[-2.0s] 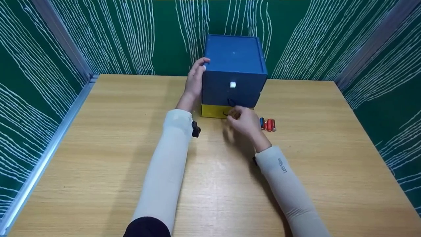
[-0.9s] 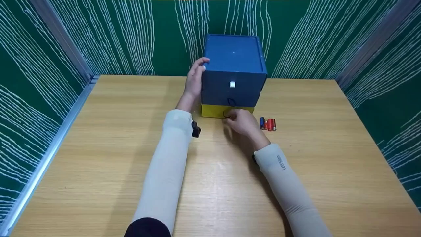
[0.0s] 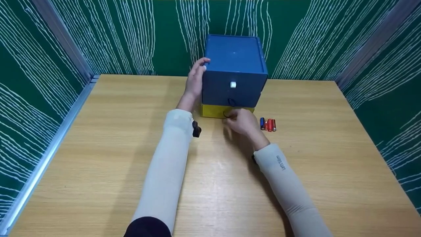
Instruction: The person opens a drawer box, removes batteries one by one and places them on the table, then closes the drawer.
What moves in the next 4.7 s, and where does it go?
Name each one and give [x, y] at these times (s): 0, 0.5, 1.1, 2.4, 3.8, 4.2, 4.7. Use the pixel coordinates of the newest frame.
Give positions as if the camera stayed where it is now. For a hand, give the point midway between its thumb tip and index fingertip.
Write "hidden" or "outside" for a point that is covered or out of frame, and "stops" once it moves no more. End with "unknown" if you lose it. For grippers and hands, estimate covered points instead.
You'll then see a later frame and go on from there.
yellow drawer: [223, 111] [223, 111] [224, 111] [224, 118] [226, 124] [226, 126] [227, 129]
right hand: [234, 117] [234, 118] [236, 120] [237, 129] [240, 141] [241, 145] [242, 149]

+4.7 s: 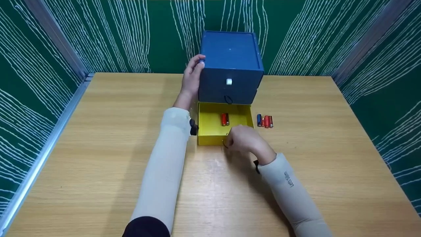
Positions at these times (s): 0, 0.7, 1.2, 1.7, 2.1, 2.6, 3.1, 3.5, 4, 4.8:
black battery: [228, 119] [228, 119] [228, 119] [228, 119] [228, 119] [228, 122] [228, 121] [229, 120] [231, 119] [237, 115]
right hand: [239, 146] [235, 147] [235, 127] [235, 121] [234, 120] [236, 121] [236, 122] [237, 123] [235, 120] [239, 116]

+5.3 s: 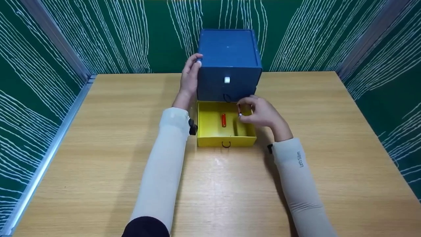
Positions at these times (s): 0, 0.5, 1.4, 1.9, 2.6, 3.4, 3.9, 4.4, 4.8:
black battery: [239, 110] [243, 110] [252, 109] [255, 109] [256, 110] [256, 114] stops
right hand: [247, 111] [251, 111] [259, 110] [262, 110] [263, 112] [263, 114] stops

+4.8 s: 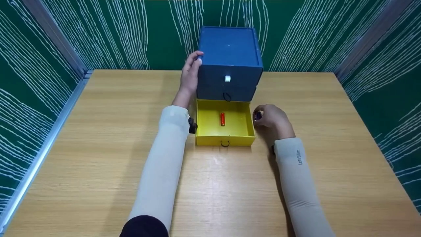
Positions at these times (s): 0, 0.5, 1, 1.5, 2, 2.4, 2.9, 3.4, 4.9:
right hand: [263, 117] [263, 119] [261, 113] [262, 114] [248, 110] [240, 113] [233, 116] [231, 118] [231, 119]

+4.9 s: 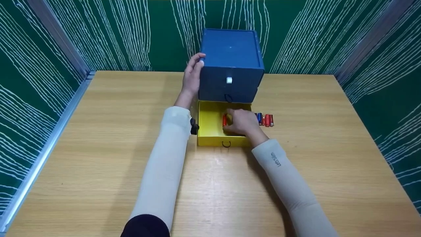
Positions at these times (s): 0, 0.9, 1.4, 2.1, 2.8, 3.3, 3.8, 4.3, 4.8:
red battery: [225, 120] [237, 114] [246, 110] [259, 108] [265, 109] [266, 109] [268, 111] [272, 114] [275, 117]
right hand: [232, 120] [244, 115] [254, 112] [266, 109] [271, 109] [273, 109] [276, 111] [280, 114] [283, 117]

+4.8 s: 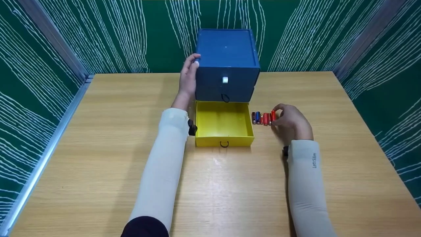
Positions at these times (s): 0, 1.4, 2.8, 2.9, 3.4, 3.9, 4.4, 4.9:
right hand: [281, 115] [281, 117] [241, 119] [239, 123] [232, 145] [231, 147] stops

